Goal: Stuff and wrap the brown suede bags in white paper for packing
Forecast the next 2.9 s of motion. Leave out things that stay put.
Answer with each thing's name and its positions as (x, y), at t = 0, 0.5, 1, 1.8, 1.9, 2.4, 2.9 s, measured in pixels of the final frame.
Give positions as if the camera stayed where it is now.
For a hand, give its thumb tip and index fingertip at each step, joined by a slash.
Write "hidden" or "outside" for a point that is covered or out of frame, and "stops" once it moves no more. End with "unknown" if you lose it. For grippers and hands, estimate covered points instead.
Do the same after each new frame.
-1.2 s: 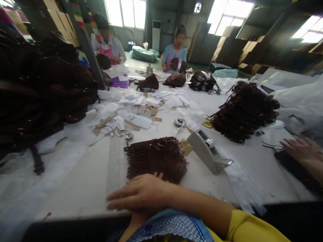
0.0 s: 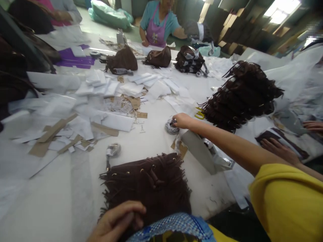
brown fringed suede bag: (146, 188) (151, 189) (151, 192) (149, 195) stops
coiled strap in white wrapping: (172, 126) (146, 142) hidden hidden hidden hidden hidden
right hand: (174, 124)/(174, 121) (147, 139)/(143, 133) (147, 164)/(143, 163) (160, 172)/(150, 168) (166, 168)/(158, 165) (169, 172)/(162, 162) (164, 186)/(155, 183)

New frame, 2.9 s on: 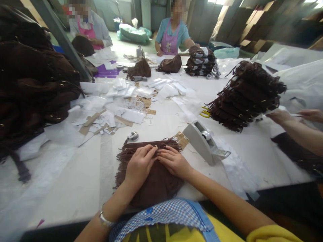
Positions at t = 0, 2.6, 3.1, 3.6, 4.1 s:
small white wrapping sheet: hidden (211, 113) (197, 113) (193, 113) (168, 172)
right hand: (163, 162)/(156, 159) (216, 112)/(214, 107) (197, 112)/(199, 108) (199, 114)/(194, 113) (176, 165)/(182, 171)

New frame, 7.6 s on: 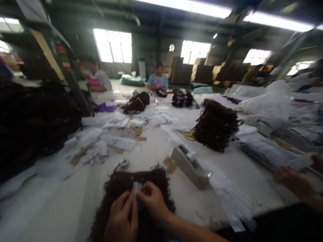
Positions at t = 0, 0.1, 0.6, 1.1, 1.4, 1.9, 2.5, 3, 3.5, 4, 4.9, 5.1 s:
small white wrapping sheet: (137, 189) (137, 185) (136, 190) (132, 195) (131, 197) (132, 198) (131, 198) (134, 196) (129, 198) (130, 199) stops
right hand: (136, 189)/(142, 191) (138, 190)/(141, 192) (138, 187)/(140, 193) (139, 188)/(137, 191) (196, 161)/(195, 159) (209, 163)/(208, 164) (213, 178)/(214, 182) (160, 185)/(159, 189) (131, 193)/(138, 200) (139, 190)/(140, 186) (138, 191)/(140, 184) (140, 193)/(135, 183)

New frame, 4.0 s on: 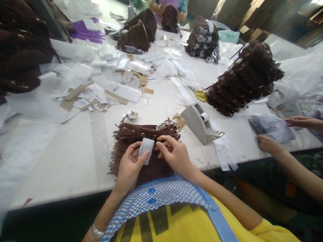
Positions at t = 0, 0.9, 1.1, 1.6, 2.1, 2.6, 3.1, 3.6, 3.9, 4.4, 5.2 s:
small white wrapping sheet: (146, 151) (148, 151) (148, 152) (150, 152) (150, 149) (150, 149) (149, 151) (147, 151) (145, 151) (148, 150) (155, 144)
left hand: (149, 152)/(142, 143) (150, 151)/(143, 143) (152, 152)/(145, 144) (152, 151)/(143, 143) (152, 149)/(143, 141) (150, 151)/(142, 142) (153, 156)/(144, 141) (151, 160)/(146, 142) (150, 159)/(146, 142) (152, 158)/(148, 144) (150, 177)/(151, 159)
right hand: (156, 144)/(156, 140) (155, 145)/(156, 140) (156, 146)/(149, 138) (182, 135)/(177, 127) (228, 124)/(218, 129) (227, 137)/(221, 138) (215, 141)/(214, 142) (151, 154)/(150, 141) (152, 154)/(153, 138) (155, 156)/(152, 130) (164, 186)/(154, 171)

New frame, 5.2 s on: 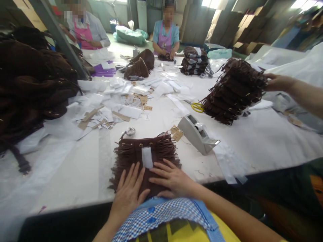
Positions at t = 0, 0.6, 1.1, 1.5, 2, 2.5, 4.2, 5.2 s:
brown fringed suede bag: (146, 165) (150, 170) (148, 167) (147, 166) (143, 154) (143, 155) (144, 158) (144, 158)
white foam pad: hidden hidden hidden hidden hidden hidden (141, 99) (167, 149)
left hand: (147, 188)/(146, 169) (145, 145)/(145, 143) (133, 154)/(131, 139) (139, 196)/(146, 181) (147, 179)/(149, 165) (117, 181)/(130, 165) (153, 172)/(154, 173) (149, 178)/(155, 171)
right hand: (159, 198)/(150, 181) (150, 145)/(149, 139) (148, 146)/(148, 141) (170, 188)/(159, 177) (162, 167)/(155, 160) (170, 159)/(158, 158) (144, 98)/(144, 98) (177, 148)/(166, 141)

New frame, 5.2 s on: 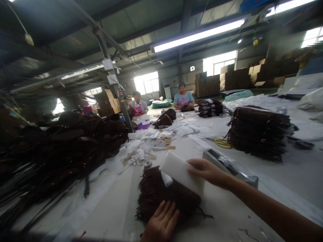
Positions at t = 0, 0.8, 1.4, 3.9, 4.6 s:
brown fringed suede bag: (167, 195) (168, 188) (165, 186) (163, 184) (155, 181)
white foam pad: (182, 173) outside (172, 213) hidden hidden
long white paper strip: hidden hidden hidden (217, 166) (171, 180)
left hand: (172, 219)/(179, 211) (165, 203)/(178, 196) (168, 212)/(176, 197) (174, 198)/(175, 194) (171, 198)/(177, 194)
right hand: (188, 169)/(181, 167) outside (179, 214)/(178, 212) (205, 159)/(206, 144) (171, 173)/(169, 180)

